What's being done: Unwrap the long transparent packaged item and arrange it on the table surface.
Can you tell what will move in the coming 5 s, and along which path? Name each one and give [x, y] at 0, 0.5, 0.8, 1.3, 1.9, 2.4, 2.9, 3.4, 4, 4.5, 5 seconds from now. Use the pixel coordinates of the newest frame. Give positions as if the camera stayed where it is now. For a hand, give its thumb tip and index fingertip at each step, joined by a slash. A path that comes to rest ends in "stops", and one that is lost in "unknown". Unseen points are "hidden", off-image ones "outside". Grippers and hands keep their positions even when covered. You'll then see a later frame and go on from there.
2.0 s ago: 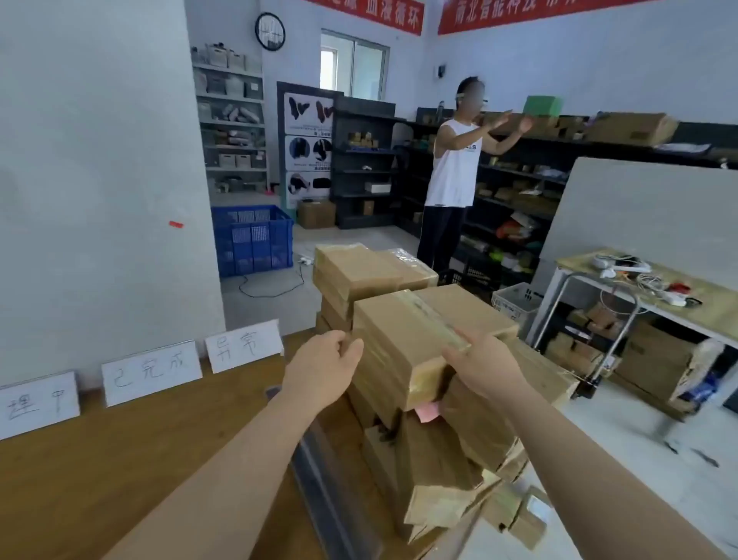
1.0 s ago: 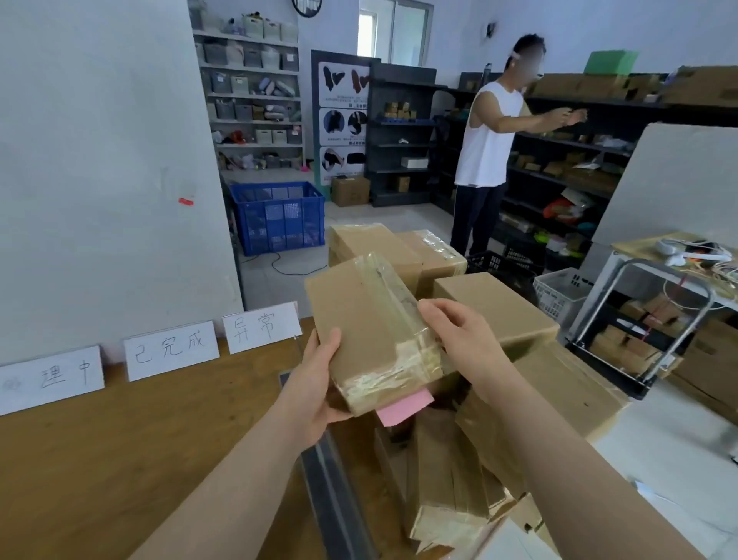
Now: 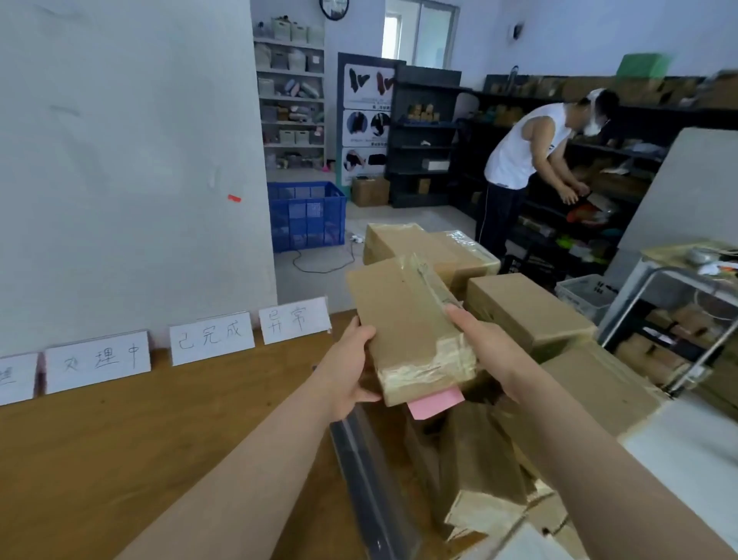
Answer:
taped cardboard box with pink note: [411, 329] [454, 337] [458, 338] [466, 333] stops
clear plastic divider with dark strip: [369, 473] [369, 473] [369, 473] [369, 473] [369, 473] [369, 473] [369, 473] [360, 459] [361, 458] [354, 456] [317, 471]
left hand: [375, 327]/[380, 312] [440, 335]/[429, 316] [429, 329]/[413, 318] [356, 369]/[352, 360] [348, 391]/[344, 384] [341, 392]/[340, 386] [371, 410]/[358, 414] [354, 427]/[350, 423] [370, 418]/[350, 420] [351, 425]/[335, 426] [303, 442]/[308, 450]
right hand: [444, 304]/[432, 333] [501, 327]/[500, 333] [498, 323]/[503, 306] [419, 361]/[422, 339] [427, 373]/[433, 347] [399, 405]/[396, 382] [387, 446]/[385, 436] [381, 455]/[381, 438] [383, 453]/[384, 438] [355, 460]/[359, 452] [362, 449]/[357, 470]

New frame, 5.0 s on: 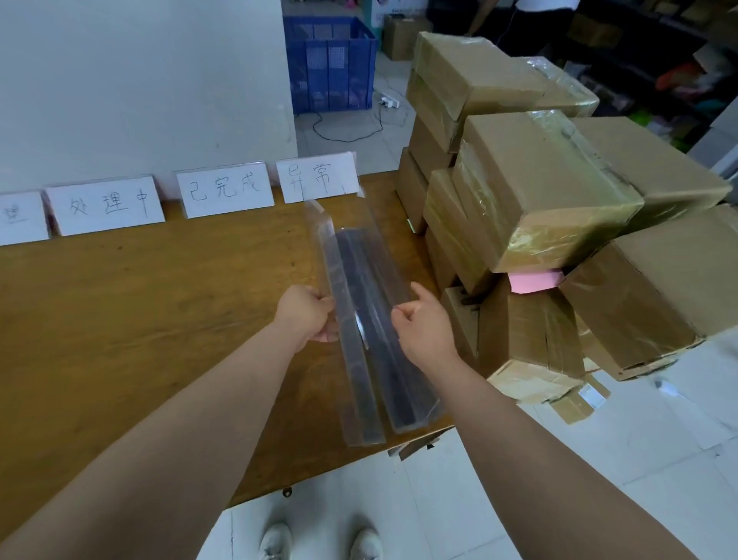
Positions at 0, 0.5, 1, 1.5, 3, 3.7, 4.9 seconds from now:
clear plastic divider with dark strip: [344, 329] [205, 362] outside outside outside outside outside
clear plastic divider with dark strip: [381, 323] [280, 342] [102, 359] outside outside outside outside
left hand: [329, 300]/[334, 308] [179, 318]/[189, 304] outside outside outside outside outside
right hand: [394, 312]/[389, 331] [313, 304]/[309, 330] [166, 311]/[171, 337] [83, 337]/[80, 365] outside outside outside

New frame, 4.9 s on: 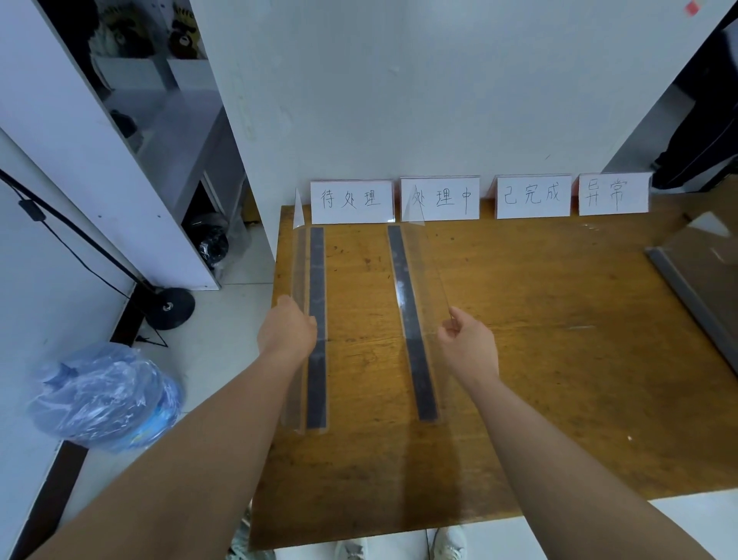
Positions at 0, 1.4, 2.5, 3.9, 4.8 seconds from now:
clear plastic divider with dark strip: [311, 327] [342, 291] stops
clear plastic divider with dark strip: hidden outside outside [736, 359] [673, 344]
left hand: [306, 310]/[294, 313] [520, 282]/[488, 252] outside outside [702, 331]/[695, 333]
right hand: [442, 327]/[453, 301] [623, 336]/[654, 308] outside outside outside

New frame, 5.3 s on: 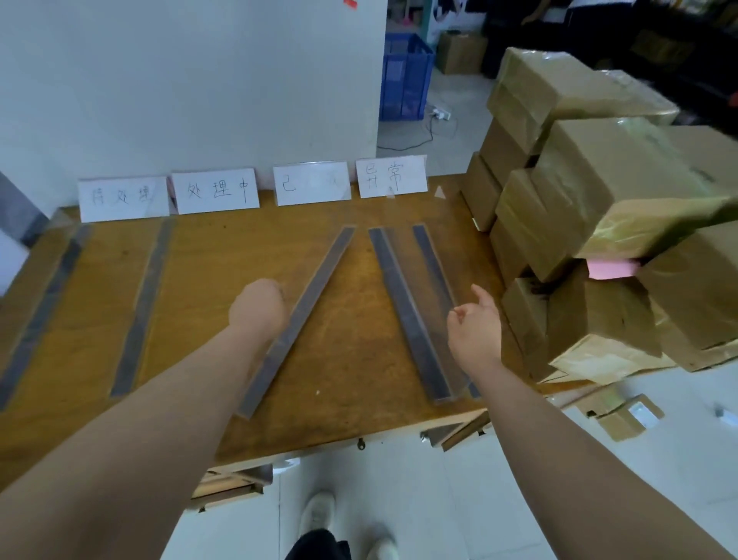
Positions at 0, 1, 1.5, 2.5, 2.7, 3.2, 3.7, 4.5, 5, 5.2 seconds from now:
clear plastic divider with dark strip: [294, 318] [317, 301] [322, 302] [263, 313] [256, 324] [255, 332] [256, 328] [266, 314] [268, 304] [259, 301]
clear plastic divider with dark strip: [412, 312] [421, 302] [422, 305] [377, 300] [373, 297] [374, 288] [371, 282] [366, 278] stops
left hand: [271, 306]/[277, 313] [295, 263]/[303, 269] [290, 259]/[299, 262] [253, 257]/[257, 264] [245, 274]/[252, 278] [264, 276]/[260, 287] [273, 280]/[257, 295] [265, 296]/[264, 314] [272, 288]/[276, 295] [262, 286]/[262, 285]
right hand: [456, 307]/[448, 320] [466, 307]/[460, 326] [462, 309]/[452, 326] [412, 302]/[408, 305] [404, 302]/[401, 301] [403, 292]/[402, 284] [392, 289]/[406, 276] [279, 305]/[284, 299] [262, 323]/[263, 302] [251, 314]/[251, 294]

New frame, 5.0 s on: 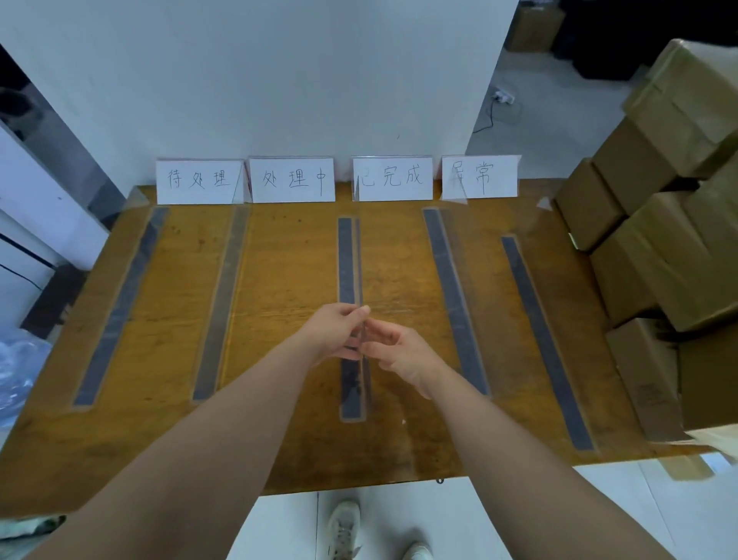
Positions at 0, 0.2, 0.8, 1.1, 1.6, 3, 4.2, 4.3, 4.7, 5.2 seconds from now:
clear plastic divider with dark strip: [352, 316] [343, 312] [336, 303] [338, 303] [347, 288] stops
clear plastic divider with dark strip: [459, 300] [459, 300] [459, 300] [459, 300] [459, 300] [477, 305] [478, 303] [480, 303] [485, 304] [496, 304]
clear plastic divider with dark strip: [548, 337] [548, 337] [548, 337] [548, 337] [548, 337] [557, 335] [562, 294] stops
left hand: [368, 306]/[366, 311] [357, 303]/[351, 298] [350, 291]/[347, 288] [352, 288]/[339, 283] [341, 270]/[333, 274] [517, 303]/[491, 275] [497, 291]/[474, 255] [498, 290]/[473, 254] [501, 293]/[474, 257] [507, 285]/[474, 251]
right hand: [358, 347]/[356, 321] [347, 336]/[344, 310] [340, 322]/[338, 298] [345, 325]/[350, 299] [351, 318]/[364, 294] [627, 350]/[616, 330] [623, 297]/[618, 279] [624, 295]/[617, 277] [625, 299]/[616, 280] [617, 295]/[627, 270]

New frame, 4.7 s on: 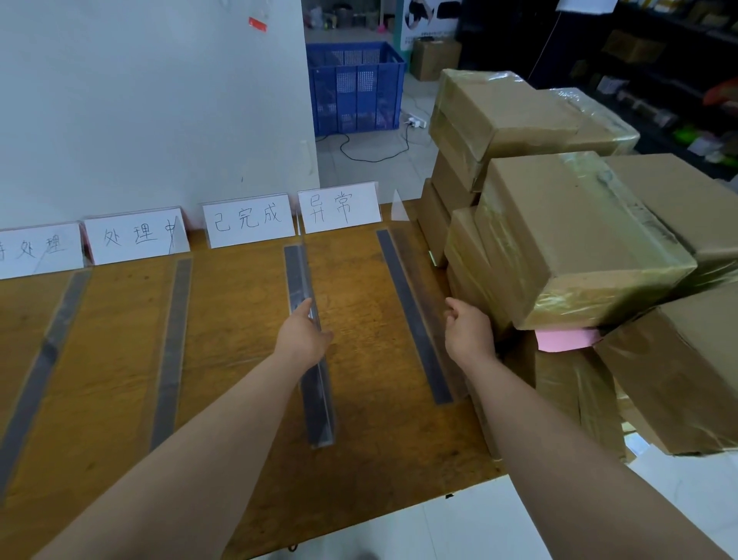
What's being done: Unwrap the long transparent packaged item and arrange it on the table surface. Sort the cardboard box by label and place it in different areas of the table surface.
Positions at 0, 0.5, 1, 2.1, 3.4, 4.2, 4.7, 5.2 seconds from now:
taped cardboard box with pink note: [579, 238] [579, 238] [579, 238] [484, 230] [66, 264] [28, 346] [18, 315] [85, 308]
clear plastic divider with dark strip: [310, 344] [310, 344] [268, 306] stops
left hand: [330, 329]/[304, 295] [329, 321]/[298, 289] [350, 248]/[320, 206] [532, 217]/[510, 243] outside outside outside outside
right hand: [453, 315]/[448, 296] [439, 314]/[448, 287] [414, 261]/[422, 220] [627, 167]/[606, 198] outside outside outside outside

